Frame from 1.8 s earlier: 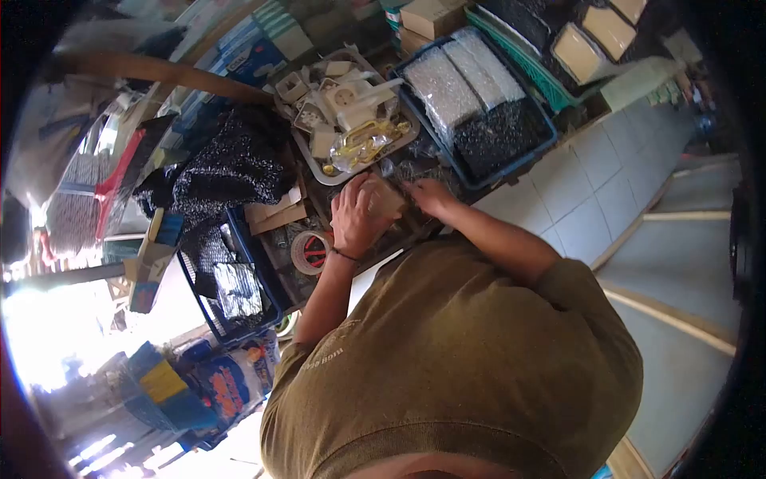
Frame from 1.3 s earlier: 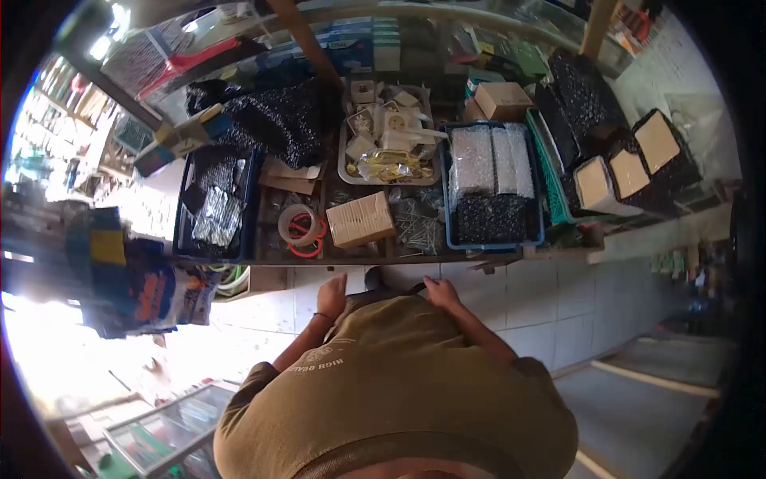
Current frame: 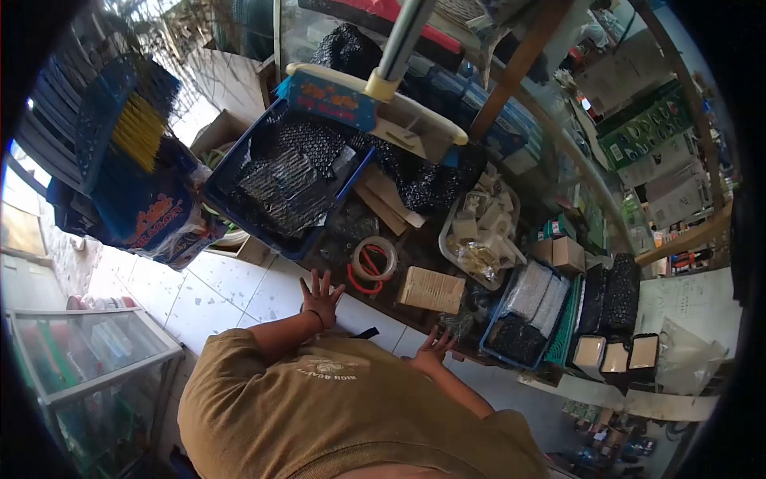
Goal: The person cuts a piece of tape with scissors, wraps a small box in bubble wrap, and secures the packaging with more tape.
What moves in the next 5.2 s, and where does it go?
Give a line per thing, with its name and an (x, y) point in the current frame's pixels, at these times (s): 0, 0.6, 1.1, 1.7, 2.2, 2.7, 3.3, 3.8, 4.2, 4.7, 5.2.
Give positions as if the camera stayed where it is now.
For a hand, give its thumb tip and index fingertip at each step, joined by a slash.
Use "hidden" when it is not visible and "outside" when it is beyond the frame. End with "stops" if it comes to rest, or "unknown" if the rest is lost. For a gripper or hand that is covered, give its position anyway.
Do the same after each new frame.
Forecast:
long black bubble wrap sheet: (285, 186) (285, 186) (295, 155) (245, 223) (266, 249) (273, 233) (281, 249) (327, 272) (346, 290) (392, 292) (394, 287)
large crumpled bundle of black bubble wrap: (429, 177) (429, 177) (429, 177) (429, 177) (448, 159) (442, 120) (438, 149) stops
left hand: (333, 309)/(342, 284) (316, 239)/(314, 213) (263, 207)/(262, 198) (210, 320)/(203, 298) (220, 327)/(214, 302) (240, 317)/(237, 306) (270, 349)/(277, 343) (297, 272)/(259, 250) (360, 250)/(356, 236) (401, 291)/(404, 254) unknown
right hand: (401, 360)/(438, 326) (415, 336)/(439, 325) (421, 333)/(423, 327) (404, 306)/(401, 301) (391, 178)/(391, 150) (413, 150)/(421, 136) (308, 241)/(306, 248) (331, 333)/(317, 310) (363, 346)/(352, 328) (447, 305)/(475, 277) (455, 289)/(466, 274)

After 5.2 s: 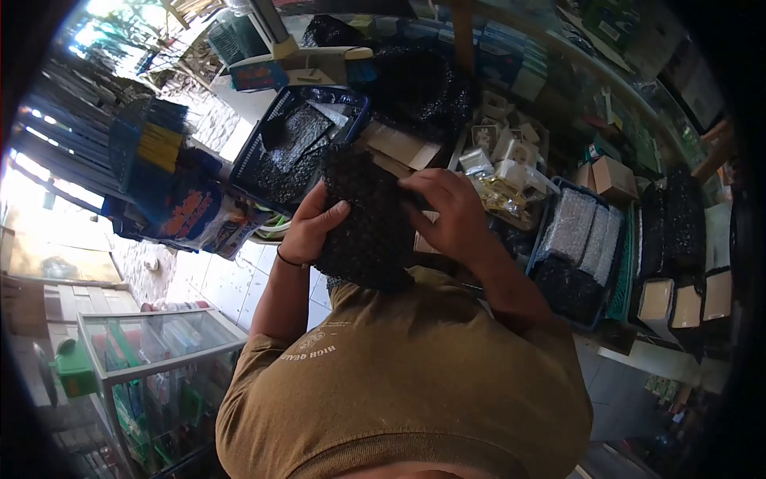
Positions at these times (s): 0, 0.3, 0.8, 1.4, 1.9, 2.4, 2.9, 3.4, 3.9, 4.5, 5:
long black bubble wrap sheet: (367, 222) (381, 203) (423, 196) (418, 211) (434, 221) (445, 219) (446, 217) (463, 256) (451, 256) (432, 214) (202, 200)
right hand: (411, 205)/(412, 182) (424, 183)/(419, 162) (472, 145)/(470, 149) (457, 178)/(456, 174) (461, 168)/(460, 171) (519, 140)/(512, 142) (504, 211)/(496, 212) (538, 342)/(533, 345) (598, 344)/(599, 346) (580, 293)/(580, 290) (334, 273)/(330, 245)

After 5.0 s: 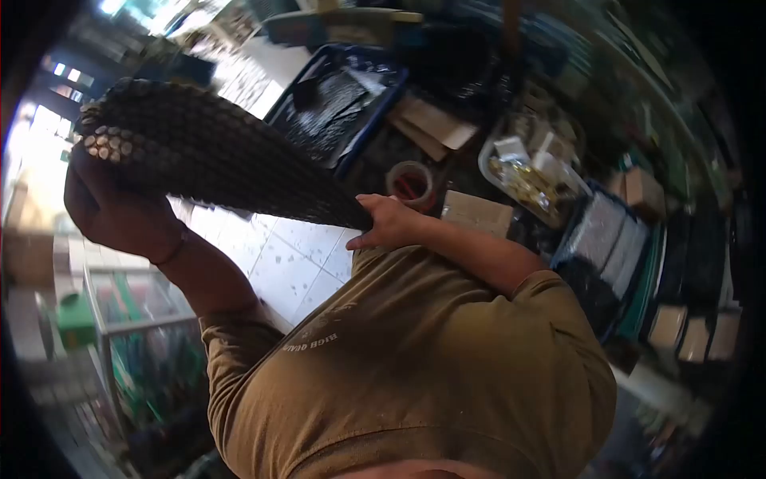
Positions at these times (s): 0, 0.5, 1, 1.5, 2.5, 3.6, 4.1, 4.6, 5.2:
long black bubble wrap sheet: (221, 150) (275, 186) (353, 145) (375, 152) (414, 127) (395, 177) (398, 163) (442, 244) (425, 236)
left hand: (82, 152)/(85, 147) (176, 224)/(145, 250) (339, 208)/(327, 178) (380, 104)/(373, 108) (350, 116)/(359, 114) (334, 267)/(340, 218) (353, 194)/(357, 189) (393, 248)/(393, 251) (406, 280)/(420, 267)
right hand: (353, 243)/(352, 214) (334, 142)/(320, 156) (402, 141)/(378, 146) (405, 190)/(391, 200) (405, 194)/(399, 214) (427, 208)/(445, 204) (415, 279)/(418, 278) (422, 343)/(428, 333) (459, 273)/(477, 261)

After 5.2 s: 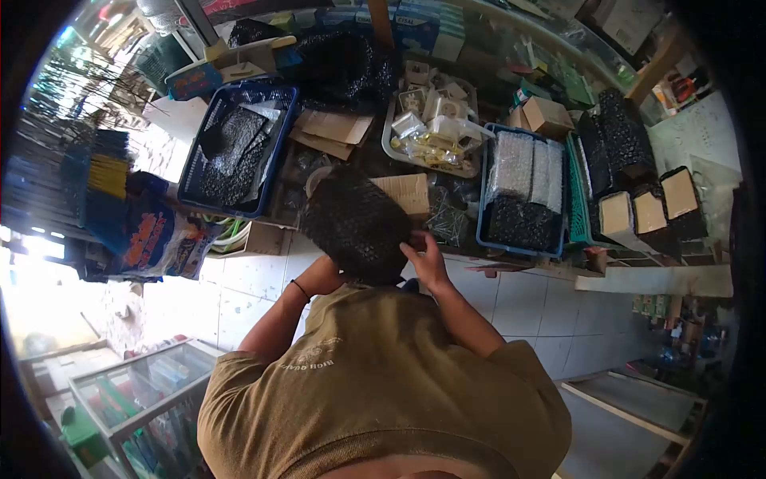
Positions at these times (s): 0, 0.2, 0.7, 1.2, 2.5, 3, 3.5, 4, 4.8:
long black bubble wrap sheet: (357, 228) (362, 242) (414, 235) (404, 238) (406, 239) (400, 235) (395, 233) (392, 234) (387, 249)
roll of clear tape: (318, 181) (318, 181) (318, 181) (318, 181) (326, 195) (329, 200) (309, 200) stops
left hand: (354, 272)/(362, 256) (368, 287)/(377, 268) (365, 261)/(358, 259) (357, 244)/(357, 240) (322, 198)/(300, 184) (319, 208)/(312, 212) (295, 197)/(290, 197) (370, 230)/(360, 194) (360, 254)/(357, 243)
right hand: (399, 248)/(412, 232) (400, 250)/(403, 242) (417, 269)/(423, 270) (428, 250)/(432, 250) (418, 264)/(425, 270) (412, 263)/(426, 274) (410, 262)/(421, 269) (410, 263)/(415, 264) (405, 216)/(398, 174)

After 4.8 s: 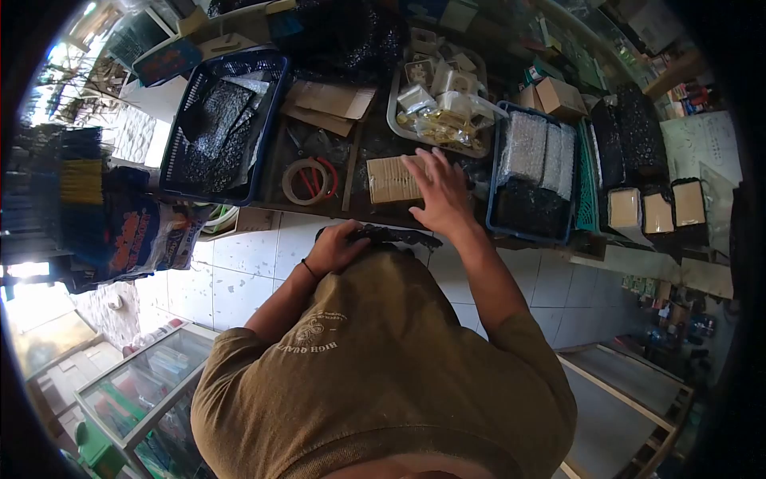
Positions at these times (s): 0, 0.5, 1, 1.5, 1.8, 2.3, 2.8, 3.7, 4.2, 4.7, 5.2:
small brown cardboard box: (397, 181) (425, 178) (433, 204) (461, 199) (492, 191) (502, 195) (485, 189) (407, 221) (422, 216) (422, 193) (395, 184)
long black bubble wrap sheet: (395, 236) (388, 217) (379, 205) (387, 215) (425, 246) (333, 236) (358, 249) (392, 177) (391, 186) (374, 195) (379, 217)
left hand: (366, 242)/(362, 230) (365, 199)/(359, 188) (380, 169)/(389, 171) (375, 203)/(385, 196) (380, 238)/(397, 236) (299, 256)/(286, 256) (402, 223)/(387, 236) (383, 172)/(387, 152) (377, 178)/(356, 159) (383, 165)/(383, 163) (373, 165)/(382, 157)
right hand: (416, 202)/(410, 157) (441, 205)/(443, 152) (448, 236)/(461, 182) (464, 238)/(503, 177) (491, 232)/(532, 165) (497, 224)/(536, 171) (491, 220)/(513, 159) (411, 248)/(418, 198) (428, 240)/(435, 193) (433, 224)/(443, 169) (404, 212)/(404, 167)

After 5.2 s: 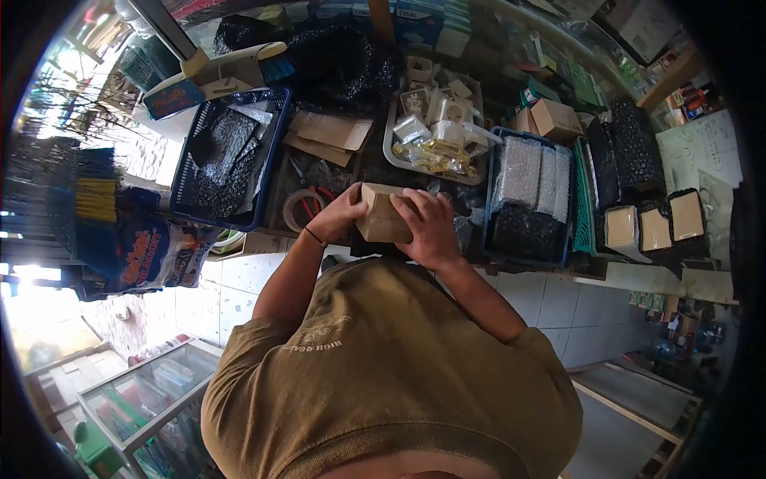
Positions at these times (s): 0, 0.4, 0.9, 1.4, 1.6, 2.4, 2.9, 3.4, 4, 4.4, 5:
small brown cardboard box: (388, 214) (396, 222) (395, 235) (405, 267) (396, 258) (404, 220) (410, 207) (414, 209) (407, 202) (414, 201) (409, 218)
long black bubble wrap sheet: (373, 245) (394, 186) (398, 195) (408, 224) (403, 205) (410, 181) (410, 246) (412, 247) (393, 241) (387, 239) (387, 249)
left hand: (366, 197)/(377, 188) (376, 233)/(367, 188) (369, 251)/(371, 190) (382, 292)/(377, 211) (369, 279)/(362, 199) (378, 231)/(369, 174) (382, 215)/(375, 166) (369, 194)/(377, 196) (364, 190)/(361, 190) (363, 198)/(364, 197) (358, 198)/(361, 195)
right hand: (397, 241)/(395, 199) (413, 240)/(431, 204) (416, 247)/(416, 225) (425, 262)/(430, 254) (433, 253)/(435, 244) (449, 197)/(434, 191) (437, 214)/(436, 180) (444, 203)/(435, 183) (441, 194)/(431, 180) (454, 190)/(432, 189) (445, 211)/(429, 187)

